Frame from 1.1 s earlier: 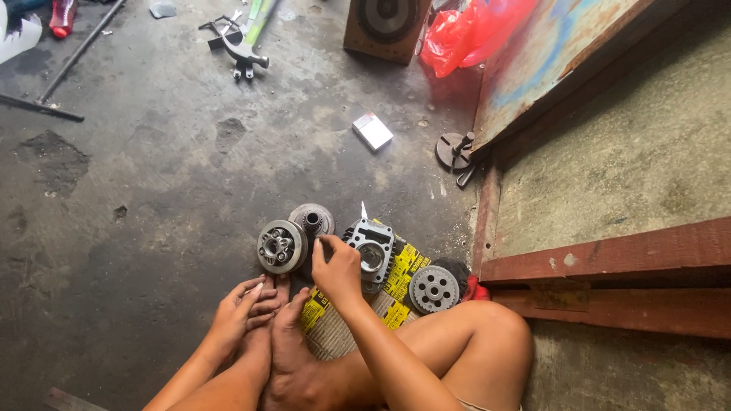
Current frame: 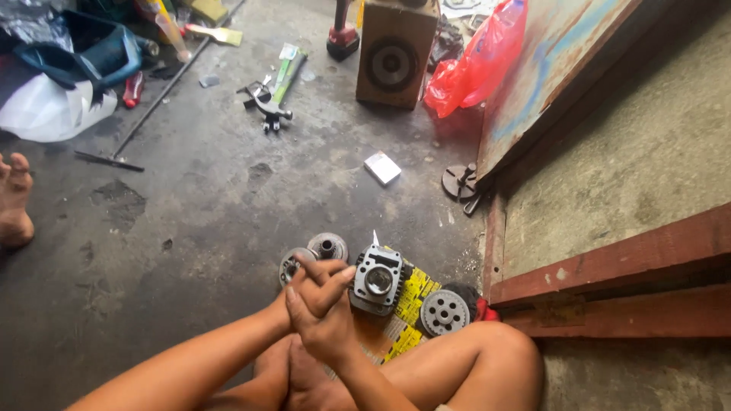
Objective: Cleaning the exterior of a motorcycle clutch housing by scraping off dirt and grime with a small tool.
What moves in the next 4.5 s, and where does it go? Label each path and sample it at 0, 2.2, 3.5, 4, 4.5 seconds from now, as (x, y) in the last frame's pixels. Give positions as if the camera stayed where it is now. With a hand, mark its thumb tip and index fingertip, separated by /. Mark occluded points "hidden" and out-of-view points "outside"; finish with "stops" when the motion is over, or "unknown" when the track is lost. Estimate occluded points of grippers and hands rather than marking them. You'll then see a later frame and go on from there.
round grey toothed clutch hub: (444, 312) (444, 312) (437, 315) (372, 281) (299, 278)
left hand: (344, 276)/(345, 290) (380, 367)/(390, 303) (365, 326)/(363, 302) (360, 293)/(342, 270) (304, 254)/(303, 256)
right hand: (291, 296)/(298, 261) (375, 306)/(321, 277) (441, 313)/(447, 294) (384, 274)/(394, 270) (346, 280)/(339, 268)

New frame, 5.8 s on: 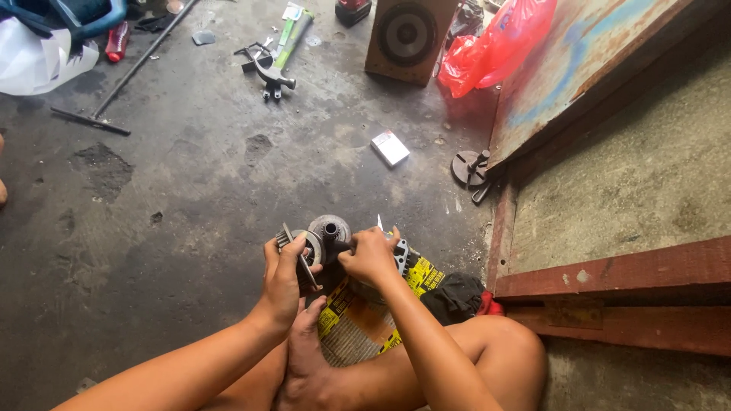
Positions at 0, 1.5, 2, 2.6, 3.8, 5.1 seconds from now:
round grey toothed clutch hub: (297, 258) (324, 263) (323, 272) (339, 286) (331, 271) (311, 274)
small dark piece of sandpaper: (339, 250) hidden hidden (363, 264) (335, 270) (312, 283)
left hand: (301, 233)/(296, 239) (321, 243)/(341, 256) (314, 237)/(345, 246) (321, 249)/(346, 269) (308, 245)/(338, 261) (294, 239)/(325, 270)
right hand: (351, 256)/(353, 256) (331, 275)/(346, 226) (302, 308)/(320, 250) (358, 274)/(363, 248) (330, 299)/(329, 263) (297, 316)/(302, 270)

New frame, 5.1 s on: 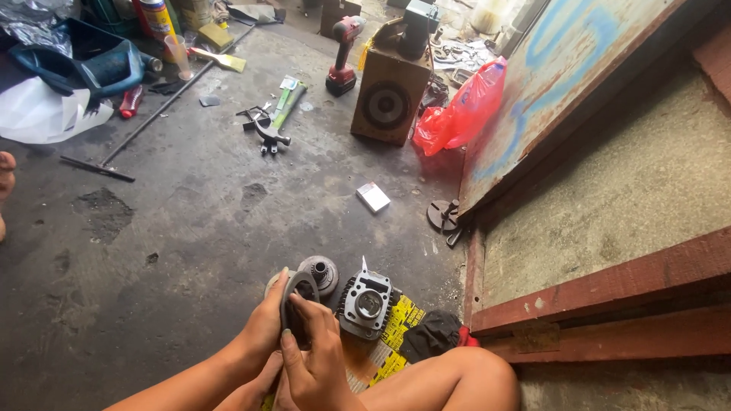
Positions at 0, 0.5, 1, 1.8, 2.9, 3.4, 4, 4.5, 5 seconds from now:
round grey toothed clutch hub: (298, 306) (328, 299) (323, 304) (325, 314) (347, 296) (338, 279) (317, 293) stops
small dark piece of sandpaper: (299, 311) (313, 302) (325, 295) (374, 292) (363, 286) (345, 288) (338, 277) (333, 272) (333, 285)
left hand: (283, 275)/(311, 303) (318, 289)/(337, 295) (305, 283)/(312, 282) (320, 292)/(327, 292) (349, 290)/(341, 279) (338, 252)/(313, 248) (313, 269)/(329, 276) (309, 261)/(324, 259) (311, 266)/(320, 260)
right hand: (286, 340)/(291, 299) (314, 331)/(328, 286) (306, 343)/(311, 300) (374, 312)/(368, 298) (369, 283)/(369, 281) (347, 296)/(359, 288) (339, 304)/(338, 286) (318, 324)/(326, 289) (326, 310)/(323, 296)

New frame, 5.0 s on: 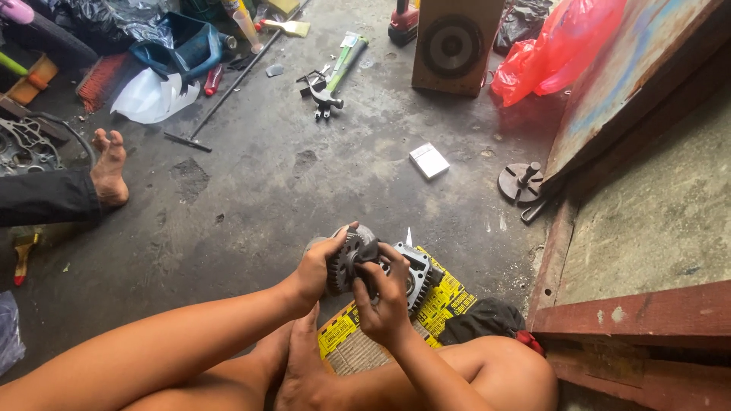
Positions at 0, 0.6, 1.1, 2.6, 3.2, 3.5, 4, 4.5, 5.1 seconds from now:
round grey toothed clutch hub: (349, 259) (353, 263) (356, 265) (349, 271) (357, 271) (359, 274) (356, 260) (354, 274) (352, 256)
small dark piece of sandpaper: (367, 256) (370, 244) (372, 241) (360, 245) (366, 266) (374, 275) (366, 273) (372, 281) (350, 253)
left hand: (341, 232)/(361, 226) (344, 226)/(365, 246) (356, 237)/(371, 257) (349, 246)/(362, 245) (353, 267)/(365, 266) (353, 258)/(351, 252) (363, 248)/(349, 247) (354, 242)/(368, 253) (346, 226)/(362, 253)
right hand: (356, 282)/(355, 266) (355, 281)/(353, 269) (359, 281)/(371, 244) (373, 262)/(363, 241) (369, 271)/(358, 266) (360, 288)/(361, 280) (350, 288)/(354, 259) (368, 273)/(377, 258) (347, 289)/(342, 256)

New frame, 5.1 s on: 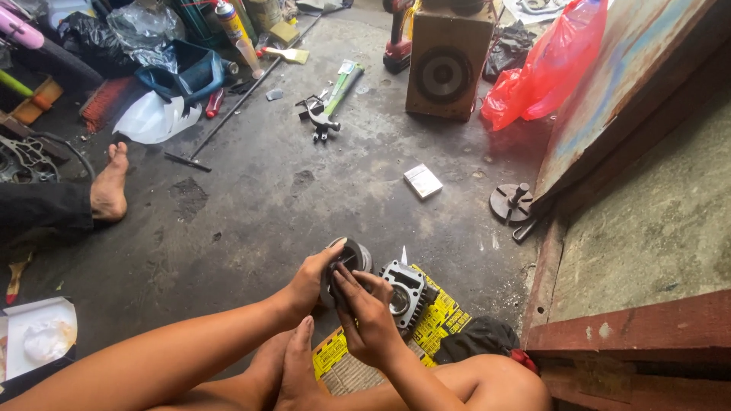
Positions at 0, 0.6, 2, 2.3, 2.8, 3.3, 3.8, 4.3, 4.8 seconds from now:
round grey toothed clutch hub: (342, 274) (342, 287) (342, 306) (341, 298) (343, 298) (347, 291) (358, 290) stops
small dark piece of sandpaper: (339, 272) (388, 280) (356, 292) (365, 272) (363, 255) (361, 263) (370, 262) stops
left hand: (335, 245)/(352, 271) (345, 258)/(358, 286) (347, 266)/(359, 290) (344, 256)/(359, 284) (354, 257)/(364, 288) (360, 262)/(363, 286) (375, 277)/(369, 279) (374, 334)/(374, 273) (362, 333)/(364, 274)
right hand: (337, 307)/(332, 275) (387, 274)/(391, 269) (354, 294)/(352, 281) (351, 300)/(350, 289) (348, 303)/(342, 277) (364, 286)/(365, 273) (364, 283)/(359, 291) (361, 287)/(359, 287) (367, 294)/(367, 285)

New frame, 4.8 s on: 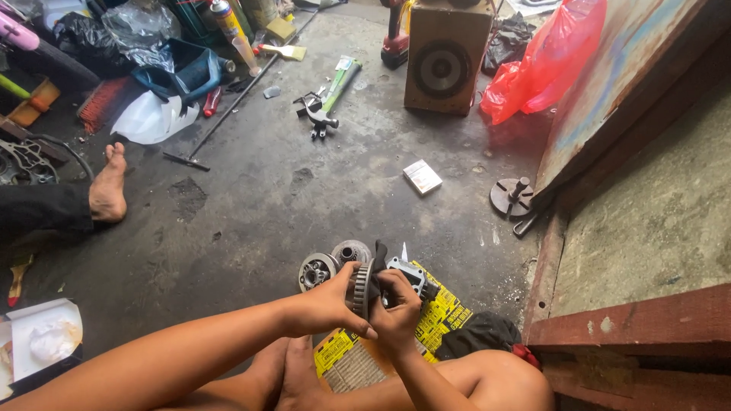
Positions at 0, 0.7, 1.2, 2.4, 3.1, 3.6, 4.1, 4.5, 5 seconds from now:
round grey toothed clutch hub: (362, 290) (353, 287) (353, 304) (349, 294) (346, 299) (344, 305) (345, 306) (362, 281) (356, 286)
small dark piece of sandpaper: (378, 263) (380, 250) (368, 278) (368, 279) (369, 282) (360, 288) (356, 285) (390, 267) (377, 270)
left hand: (365, 333)/(367, 273) (341, 312)/(358, 290) (338, 320)/(355, 302) (333, 301)/(356, 279) (329, 304)/(355, 287) (328, 304)/(357, 289) (332, 305)/(357, 290) (351, 280)/(355, 265) (351, 282)/(356, 265)
right hand: (370, 293)/(370, 285) (372, 275)/(373, 267) (363, 276)/(364, 271) (366, 271)/(369, 276) (368, 274)/(368, 285) (361, 281)/(362, 286) (360, 283)/(361, 283) (395, 263)/(382, 271) (378, 270)/(366, 256)

